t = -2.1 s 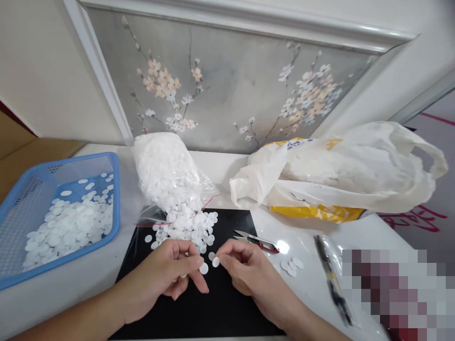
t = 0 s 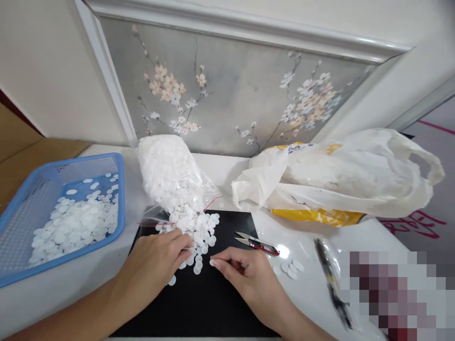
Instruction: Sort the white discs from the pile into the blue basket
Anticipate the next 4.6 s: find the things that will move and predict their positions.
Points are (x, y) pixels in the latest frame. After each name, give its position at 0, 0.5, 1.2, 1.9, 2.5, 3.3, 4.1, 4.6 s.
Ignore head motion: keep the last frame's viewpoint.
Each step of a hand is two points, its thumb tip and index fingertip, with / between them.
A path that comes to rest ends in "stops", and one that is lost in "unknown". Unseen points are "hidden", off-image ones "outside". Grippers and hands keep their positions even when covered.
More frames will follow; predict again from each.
small white disc: (191, 258) (205, 263) (203, 256) hidden hidden hidden hidden hidden
left hand: (190, 250)/(188, 256) (210, 258)/(197, 268) (207, 255)/(200, 256) (190, 220)/(182, 243) (185, 263)/(192, 265) (206, 249)/(200, 256) (207, 251)/(206, 256) (210, 259)/(205, 254)
right hand: (213, 259)/(212, 268) (219, 252)/(227, 269) (216, 259)/(214, 260) (222, 242)/(237, 268) (210, 252)/(208, 259) (214, 245)/(221, 261) (212, 248)/(220, 258) (209, 250)/(217, 259)

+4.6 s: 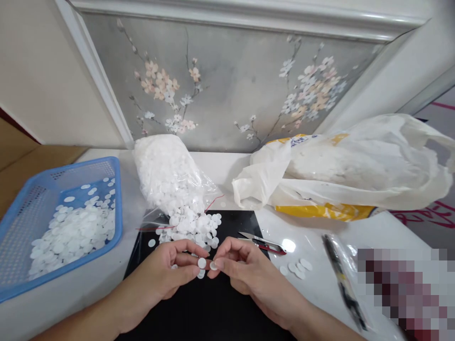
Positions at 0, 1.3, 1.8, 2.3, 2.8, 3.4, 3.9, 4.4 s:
small white disc: hidden hidden hidden hidden hidden (178, 337) (203, 286) (217, 273)
left hand: (211, 265)/(207, 258) (203, 248)/(198, 256) unknown
right hand: (210, 256)/(219, 264) (224, 235)/(222, 246) (159, 333)/outside (228, 279)/(211, 289) outside (99, 236)/(95, 238) (208, 285)/(211, 282) (217, 268)/(223, 268)

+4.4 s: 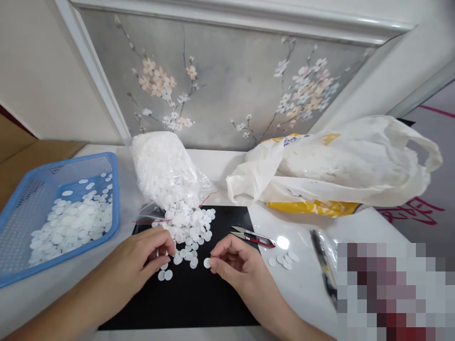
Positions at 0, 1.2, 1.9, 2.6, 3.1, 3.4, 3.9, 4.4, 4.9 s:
red-handled thread snips: (254, 238) (250, 239) (234, 253) (234, 255) (233, 257) (234, 253) (244, 230) (254, 241) (254, 241)
small white disc: (208, 262) (216, 256) (224, 249) (225, 253) (225, 254) (225, 254) hidden hidden hidden
left hand: (171, 254)/(168, 262) (222, 253)/(219, 253) (230, 246)/(229, 249) (231, 251)/(231, 255) (233, 252)/(231, 257) (233, 253)/(232, 253) (195, 219)/(187, 235) (174, 258)/(179, 264) (181, 258)/(183, 270)
right hand: (207, 258)/(214, 258) (255, 238)/(245, 237) (245, 258)/(230, 242) (244, 259)/(228, 244) (245, 260)/(229, 246) (247, 255)/(231, 241) (245, 228)/(240, 219) (218, 273)/(216, 267) (206, 260)/(198, 265)

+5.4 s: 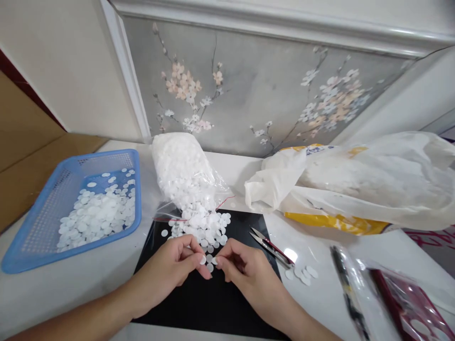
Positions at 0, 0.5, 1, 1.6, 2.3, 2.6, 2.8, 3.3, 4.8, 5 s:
small white disc: hidden hidden hidden hidden (197, 256) (204, 265) (204, 266) hidden hidden hidden
left hand: (206, 252)/(202, 261) (206, 245)/(207, 267) (189, 218)/(185, 245) (165, 275)/(180, 281) (202, 247)/(200, 255) (208, 242)/(210, 264) (208, 246)/(210, 267) (208, 255)/(203, 260) (185, 265)/(179, 267) (198, 254)/(191, 257)
right hand: (217, 256)/(220, 268) (217, 258)/(220, 260) (223, 248)/(225, 251) (212, 268)/(209, 275) (218, 259)/(217, 265) (217, 257)/(219, 265) (214, 254)/(217, 264) (216, 260)/(213, 265) (222, 242)/(224, 252) (219, 255)/(213, 257)

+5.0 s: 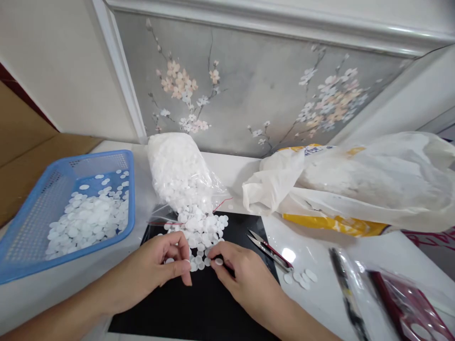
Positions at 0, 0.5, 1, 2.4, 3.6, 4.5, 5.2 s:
small white disc: hidden hidden hidden (188, 268) (198, 262) (196, 270) hidden
left hand: (194, 261)/(186, 265) (193, 246)/(194, 260) (187, 260)/(179, 266) (192, 261)/(185, 259) (202, 257)/(194, 269) (197, 268)/(192, 269) (199, 257)/(198, 264)
right hand: (216, 262)/(210, 264) (215, 265)/(217, 265) (221, 260)/(225, 265) (215, 248)/(216, 252) (213, 248)/(221, 257) (213, 264)/(212, 256) (205, 272)/(204, 272)

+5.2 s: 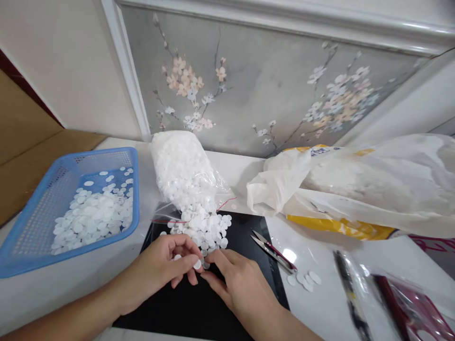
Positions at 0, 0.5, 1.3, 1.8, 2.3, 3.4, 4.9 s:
small white disc: (197, 264) (197, 269) (204, 267) (206, 274) (204, 270) (202, 271) hidden
left hand: (203, 256)/(202, 262) (205, 253)/(205, 267) (203, 262)/(203, 258) (203, 270)/(194, 269) (199, 262)/(189, 267) (203, 259)/(195, 267) (183, 250)/(182, 264)
right hand: (208, 271)/(207, 271) (219, 260)/(223, 264) (204, 270)/(205, 272) (213, 273)/(207, 282) (217, 253)/(214, 267) (227, 238)/(212, 268) (211, 254)/(220, 263)

